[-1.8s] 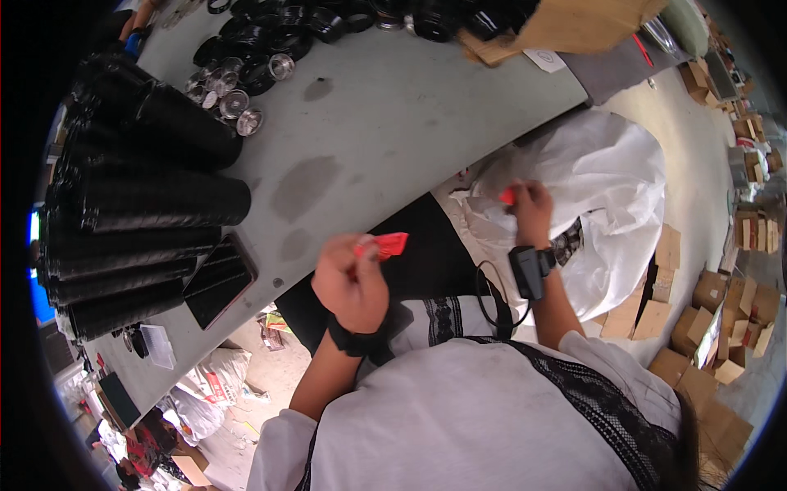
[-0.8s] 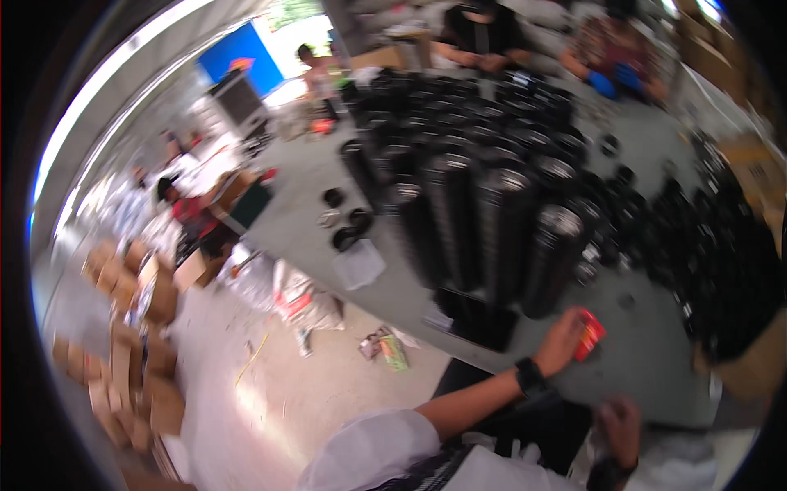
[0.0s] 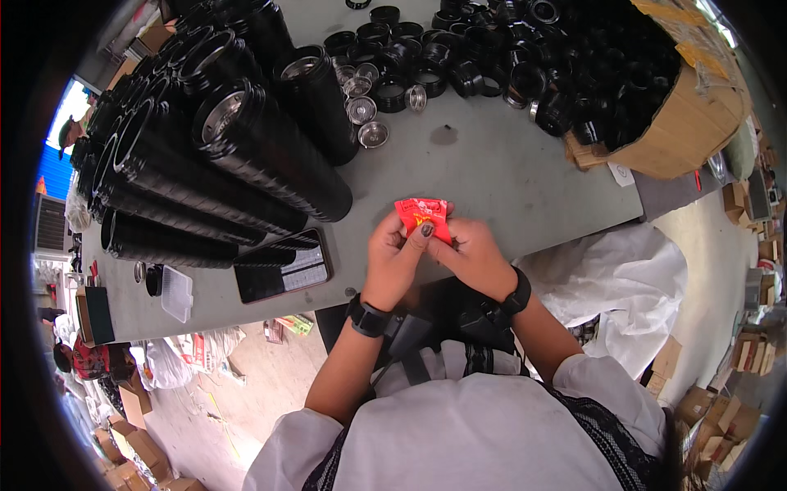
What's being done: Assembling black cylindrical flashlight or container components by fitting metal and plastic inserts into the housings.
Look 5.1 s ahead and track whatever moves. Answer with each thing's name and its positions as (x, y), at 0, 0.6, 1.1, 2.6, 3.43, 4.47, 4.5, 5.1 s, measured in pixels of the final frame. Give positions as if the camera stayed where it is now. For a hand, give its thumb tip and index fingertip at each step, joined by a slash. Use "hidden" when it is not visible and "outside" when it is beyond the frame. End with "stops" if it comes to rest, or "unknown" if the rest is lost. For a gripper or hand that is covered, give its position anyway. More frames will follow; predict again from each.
red snack packet: (424, 218) (414, 215) (424, 229) (472, 247) hidden hidden hidden hidden
brown betel nut: hidden hidden hidden (519, 206) hidden (469, 194) (468, 195) (459, 209)
left hand: (416, 218)/(427, 205) (424, 225)/(422, 211) (427, 231)/(428, 227) (472, 262)/(464, 258) (529, 300)/(534, 290) (460, 211)/(457, 217) (459, 211)/(456, 217) (446, 200)/(449, 230)
right hand: (423, 244)/(431, 242) (422, 249)/(434, 244) (434, 253)/(434, 248) (534, 203)/(529, 199) (593, 235)/(588, 239) (483, 194)/(475, 189) (482, 194)/(474, 189) (476, 207)/(468, 202)

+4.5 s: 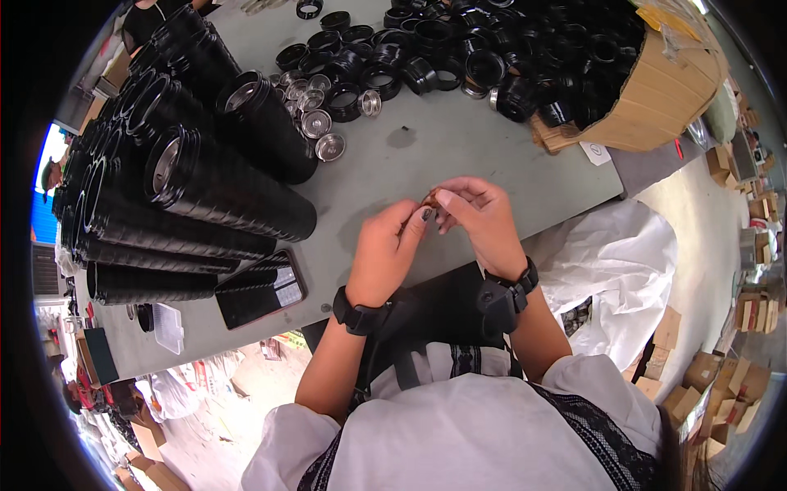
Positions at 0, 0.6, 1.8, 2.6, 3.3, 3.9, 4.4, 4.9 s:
brown betel nut: (430, 199) (419, 215) (417, 237) (400, 237) (413, 274) (416, 276) (403, 218) (415, 202)
left hand: (423, 216)/(421, 222) (404, 208)/(412, 238) (401, 244)/(412, 243) (378, 239)/(379, 259) (398, 278)/(384, 284) (401, 284)/(393, 285) (386, 228)/(381, 227) (404, 219)/(400, 217)
right hand: (443, 196)/(436, 192) (435, 212)/(427, 207) (437, 213)/(429, 231) (415, 239)/(402, 223) (429, 283)/(413, 260) (428, 287)/(420, 260) (418, 216)/(416, 206) (423, 195)/(424, 191)

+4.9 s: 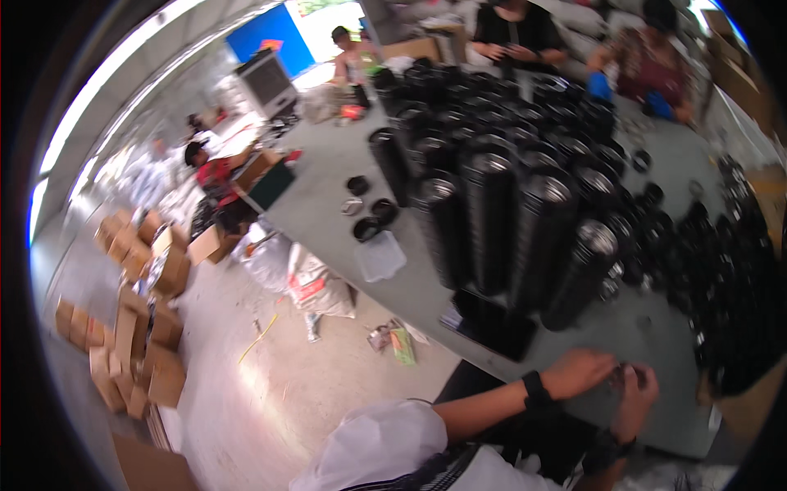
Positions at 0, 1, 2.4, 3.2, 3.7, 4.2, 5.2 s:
brown betel nut: (621, 366) (612, 373) (614, 390) (609, 396) (603, 403) (605, 403) (602, 418)
left hand: (608, 371)/(605, 368) (605, 369)/(594, 376) (605, 388)/(596, 393) (602, 396)/(594, 395) (595, 409)/(591, 394) (595, 402)/(587, 401) (602, 394)/(580, 427)
right hand: (629, 366)/(629, 364) (611, 374)/(622, 374) (625, 393)/(615, 392) (625, 394)/(613, 401) (616, 408)/(602, 423) (620, 406)/(597, 411) (596, 420)/(603, 418)

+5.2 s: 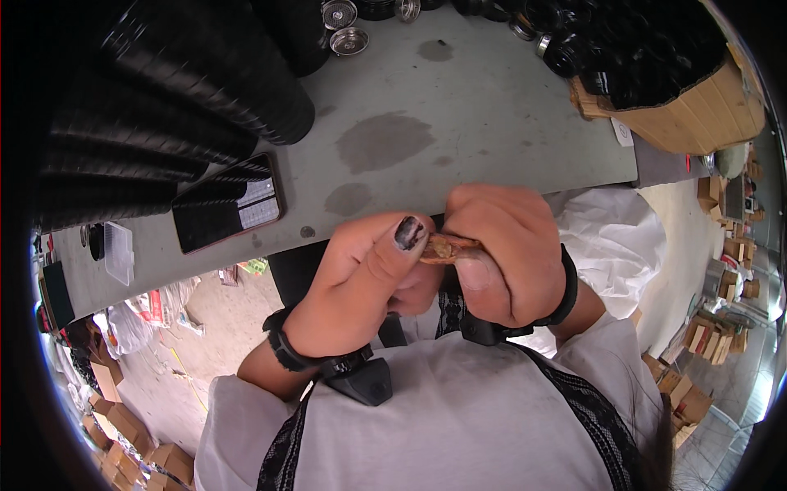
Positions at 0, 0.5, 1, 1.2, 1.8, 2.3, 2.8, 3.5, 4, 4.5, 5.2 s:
brown betel nut: (445, 248) (459, 246) (471, 258) (463, 264) (447, 278) (467, 301) (462, 239) (466, 307) (484, 357) (500, 304) (485, 253)
left hand: (406, 212)/(415, 283) (419, 208)/(419, 278) (448, 267)/(441, 270) (435, 274)/(434, 281) (410, 237)/(412, 297) (435, 251)/(425, 311) (434, 236)/(431, 262) (440, 280)/(444, 320) (459, 322)/(463, 371) (445, 307)/(472, 343) (466, 278)/(460, 260)
right hand: (438, 257)/(451, 243) (446, 267)/(459, 237) (491, 238)/(457, 263) (514, 230)/(454, 274) (433, 317)/(469, 274) (452, 327)/(493, 289) (461, 259)/(458, 249) (446, 329)/(478, 301) (457, 376)/(508, 334) (496, 322)/(505, 291) (530, 240)/(474, 271)

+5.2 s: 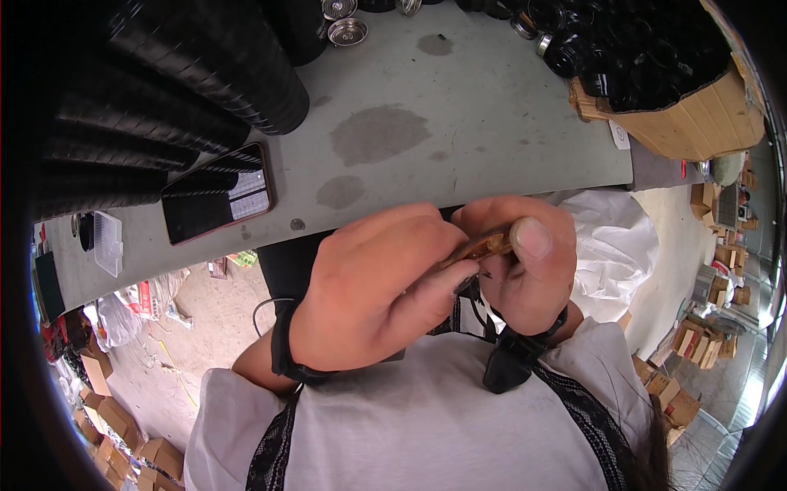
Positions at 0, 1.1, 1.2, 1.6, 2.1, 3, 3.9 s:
brown betel nut: (484, 245) (450, 159) (450, 153) (444, 149) (439, 144) (388, 159) (399, 173)
left hand: (463, 271)/(457, 252) (432, 173)/(435, 140) (434, 167)/(435, 138) (447, 171)/(433, 146) (430, 168)/(409, 168) (372, 169)/(392, 187) (376, 175)/(367, 208)
right hand: (534, 231)/(471, 265) (458, 157)/(458, 143) (461, 147)/(457, 139) (471, 141)/(467, 131) (462, 133)/(458, 124) (405, 151)/(395, 147) (418, 171)/(406, 164)

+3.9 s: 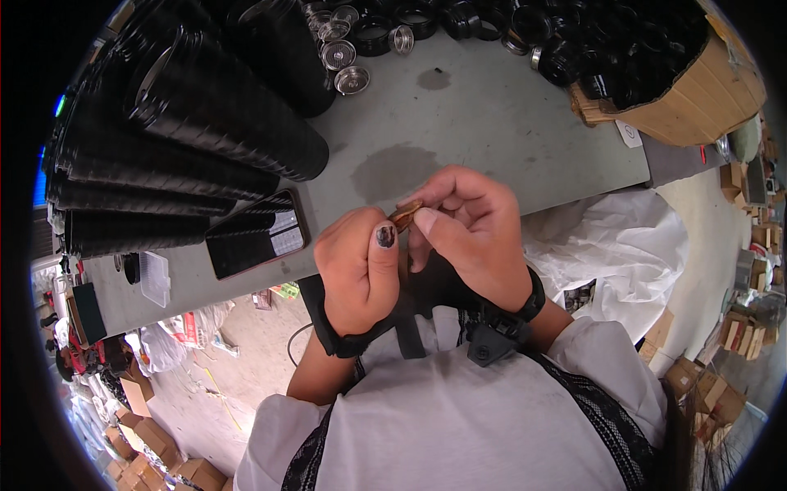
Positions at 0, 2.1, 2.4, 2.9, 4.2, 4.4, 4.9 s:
brown betel nut: (405, 215) (416, 196) (416, 206) (417, 213) (406, 202) (407, 201) (418, 222)
left hand: (383, 220)/(383, 245) (407, 201)/(405, 186) (407, 209)/(404, 197) (408, 214)/(403, 202) (399, 201)/(395, 194) (403, 198)/(398, 191) (415, 219)/(403, 218)
right hand: (420, 212)/(409, 206) (421, 203)/(431, 191) (422, 214)/(433, 200) (425, 218)/(434, 207) (411, 196)/(409, 200) (411, 193)/(411, 197) (423, 204)/(422, 203)

